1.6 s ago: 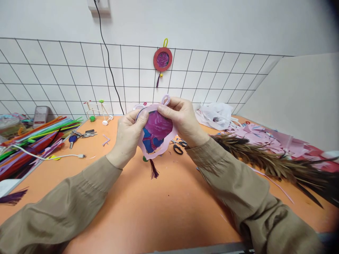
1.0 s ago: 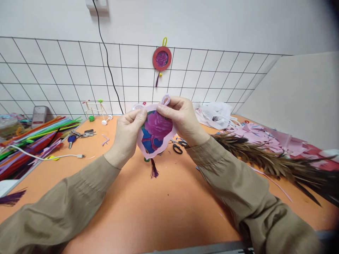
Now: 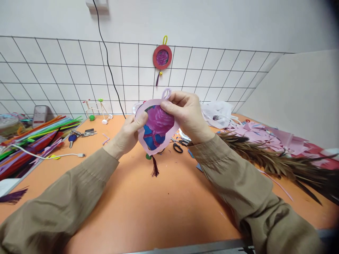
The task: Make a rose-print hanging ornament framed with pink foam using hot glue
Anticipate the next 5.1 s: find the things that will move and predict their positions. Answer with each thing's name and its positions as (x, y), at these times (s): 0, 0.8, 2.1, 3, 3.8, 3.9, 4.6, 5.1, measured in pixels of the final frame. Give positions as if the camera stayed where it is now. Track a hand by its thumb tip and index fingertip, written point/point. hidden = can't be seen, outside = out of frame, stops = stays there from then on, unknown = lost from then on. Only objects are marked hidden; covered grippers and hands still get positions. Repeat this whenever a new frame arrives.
rose-print ornament with tassel: (157, 127) (167, 117) (153, 132) (153, 131) (150, 133) (150, 134) (138, 165) (139, 177)
pink foam frame: (157, 127) (167, 118) (153, 133) (153, 132) (151, 133) (151, 133) (139, 166) (141, 180)
left hand: (152, 113)/(160, 120) (170, 134)/(168, 147) (153, 107)/(150, 121) (153, 109)/(151, 120) (153, 109)/(150, 119) (153, 108)/(149, 118) (143, 141)/(137, 151) (141, 151)/(137, 159)
right hand: (157, 102)/(166, 109) (170, 93)/(178, 100) (154, 109)/(159, 113) (153, 110)/(158, 114) (151, 111)/(157, 115) (153, 109)/(159, 116) (146, 130)/(150, 135) (136, 153)/(145, 157)

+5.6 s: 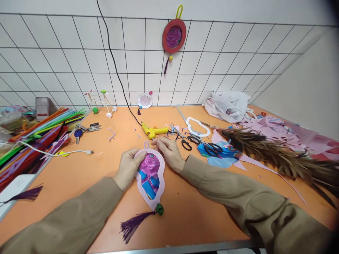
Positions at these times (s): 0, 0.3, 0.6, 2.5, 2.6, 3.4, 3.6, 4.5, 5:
rose-print ornament with tassel: (150, 175) (150, 176) (150, 172) (142, 154) (142, 154) (141, 146) (139, 138) (160, 111) (167, 115)
pink foam frame: (150, 178) (150, 179) (150, 176) (179, 170) stops
black-handled scissors: (182, 138) (182, 138) (182, 138) (181, 137) (180, 137) (182, 137) (193, 134) (195, 76) (185, 90)
left hand: (151, 151)/(147, 160) (151, 150)/(146, 161) (150, 150)/(147, 159) (128, 141)/(136, 140) (128, 141)/(136, 140) (126, 130)/(131, 133) (127, 123)/(133, 125) (154, 90)/(159, 104) (160, 93)/(157, 114)
right hand: (155, 141)/(153, 148) (148, 152)/(153, 157) (151, 150)/(154, 156) (186, 144)/(187, 138) (187, 145)/(185, 138) (191, 146)/(190, 144) (199, 139)/(196, 137) (178, 94)/(187, 82) (175, 105)/(178, 93)

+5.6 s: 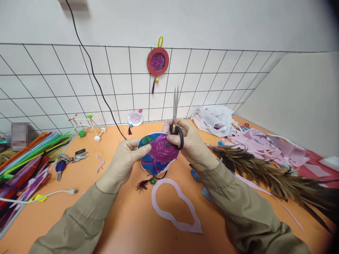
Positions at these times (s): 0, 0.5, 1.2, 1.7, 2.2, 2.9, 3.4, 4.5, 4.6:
rose-print ornament with tassel: (158, 153) (155, 153) (160, 146) (164, 139) (146, 138) (127, 128) (125, 128) (133, 132) (133, 132)
black-handled scissors: (175, 123) (173, 125) (182, 119) (187, 121) (173, 127) (163, 140) stops
left hand: (155, 145)/(154, 150) (157, 147)/(152, 153) (141, 132)/(144, 141) (163, 154)/(175, 155) (140, 134)/(146, 129) (114, 123)/(120, 115) (112, 123)/(118, 114) (126, 127)/(127, 119) (126, 127)/(127, 119)
right hand: (164, 139)/(167, 126) (161, 141)/(167, 126) (170, 130)/(176, 120) (172, 127)/(181, 119) (159, 138)/(166, 127) (166, 153)/(159, 148) (165, 155)/(161, 150) (162, 151)/(157, 144) (161, 150)/(158, 144)

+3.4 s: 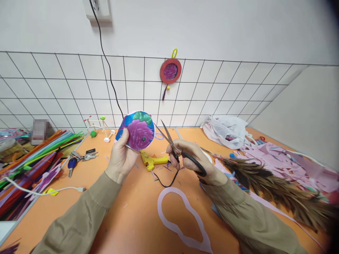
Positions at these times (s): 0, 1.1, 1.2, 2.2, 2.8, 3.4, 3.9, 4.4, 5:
rose-print ornament with tassel: (137, 131) (145, 136) (145, 136) (144, 136) (144, 136) (144, 136) (137, 131) (143, 135) (145, 136)
black-handled scissors: (174, 147) (174, 145) (174, 145) (173, 146) (173, 147) (181, 145) (179, 148) (177, 148) (176, 146)
left hand: (126, 126)/(131, 118) (139, 131)/(140, 123) (140, 131)/(140, 123) (139, 131)/(140, 124) (139, 131)/(140, 125) (141, 131)/(140, 123) (134, 126)/(130, 115) (139, 130)/(140, 123) (141, 131)/(141, 125)
right hand: (178, 161)/(172, 156) (174, 157)/(168, 150) (174, 156)/(169, 150) (169, 157)/(165, 150) (170, 158)/(167, 151) (183, 156)/(174, 149) (181, 163)/(174, 155) (178, 161)/(172, 153) (176, 159)/(170, 151)

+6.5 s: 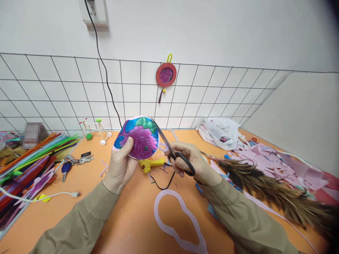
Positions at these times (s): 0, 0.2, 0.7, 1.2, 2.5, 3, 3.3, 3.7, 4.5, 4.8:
rose-print ornament with tassel: (139, 138) (139, 138) (140, 139) (157, 157) (163, 201) (155, 192) (155, 193) (157, 214) (139, 237) (142, 239)
black-handled scissors: (170, 149) (170, 149) (182, 139) (188, 138) (186, 173) (177, 172) (177, 175) (170, 177) (182, 169) (180, 170)
left hand: (135, 133)/(136, 127) (134, 133)/(135, 127) (140, 137)/(138, 124) (162, 163)/(160, 153) (159, 179)/(158, 187) (159, 179)/(157, 175) (158, 176)/(160, 180) (167, 190)/(164, 206) (159, 230)/(154, 245) (164, 229)/(154, 251)
right hand: (171, 161)/(165, 156) (170, 161)/(165, 155) (183, 148)/(172, 141) (172, 157)/(177, 139) (194, 184)/(176, 178) (186, 185)/(165, 177) (186, 188)/(166, 179) (172, 192)/(161, 177) (186, 181)/(190, 173) (186, 180)/(186, 171)

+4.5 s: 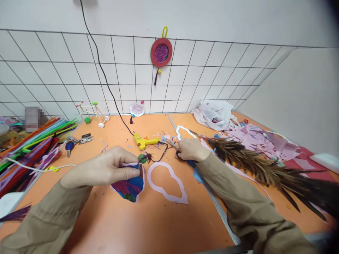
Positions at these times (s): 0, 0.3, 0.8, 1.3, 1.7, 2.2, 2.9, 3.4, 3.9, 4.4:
rose-print ornament with tassel: (130, 181) (132, 184) (137, 175) (168, 184) (152, 153) (153, 159) (149, 171) (152, 169) (145, 174) (128, 167)
black-handled scissors: (174, 146) (172, 147) (172, 148) (187, 154) (187, 154) (187, 154) (187, 154) (187, 154) (187, 154) hidden
left hand: (145, 177)/(141, 186) (149, 177)/(142, 191) (145, 165)/(141, 178) (169, 185)/(174, 175) (161, 180)/(175, 174) (167, 184)/(150, 143) (153, 175)/(154, 175) (157, 179)/(157, 188) (148, 167)/(149, 167) (133, 160)/(133, 158)
right hand: (177, 155)/(181, 150) (177, 155)/(178, 148) (182, 158)/(179, 153) (156, 154)/(151, 156) (162, 148)/(157, 134) (157, 162)/(154, 135) (152, 158)/(156, 157) (155, 154)/(161, 158) (149, 167)/(154, 167) (158, 162)/(161, 164)

